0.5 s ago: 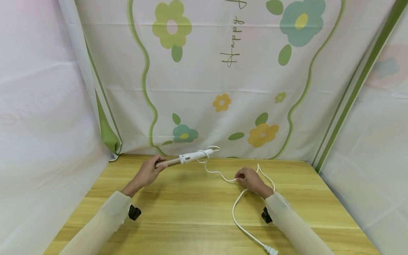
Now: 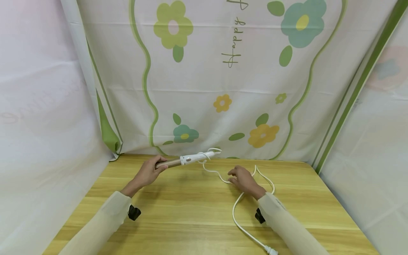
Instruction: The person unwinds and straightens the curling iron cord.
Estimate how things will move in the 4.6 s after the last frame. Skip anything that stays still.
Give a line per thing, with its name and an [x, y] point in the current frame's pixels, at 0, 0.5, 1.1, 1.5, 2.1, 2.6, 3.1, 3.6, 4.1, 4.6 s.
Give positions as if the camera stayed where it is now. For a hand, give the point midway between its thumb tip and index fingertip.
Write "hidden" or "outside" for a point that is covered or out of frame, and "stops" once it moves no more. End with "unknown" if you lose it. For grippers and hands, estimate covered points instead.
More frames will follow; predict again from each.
white curling iron: [187, 159] [187, 162] [188, 163] [186, 166] [181, 162] [178, 158] [167, 165] [145, 171] [135, 183] [136, 186]
white power cord: [231, 182] [240, 178] [243, 181] [231, 186] [227, 160] [225, 169] [221, 174] [216, 175] stops
left hand: [167, 165] [166, 167] [168, 168] [166, 170] [159, 168] [157, 166] [146, 176] [124, 189] [116, 198] [117, 204]
right hand: [228, 179] [209, 169] [205, 172] [212, 169] [222, 159] [223, 171] [220, 175] [215, 177] stops

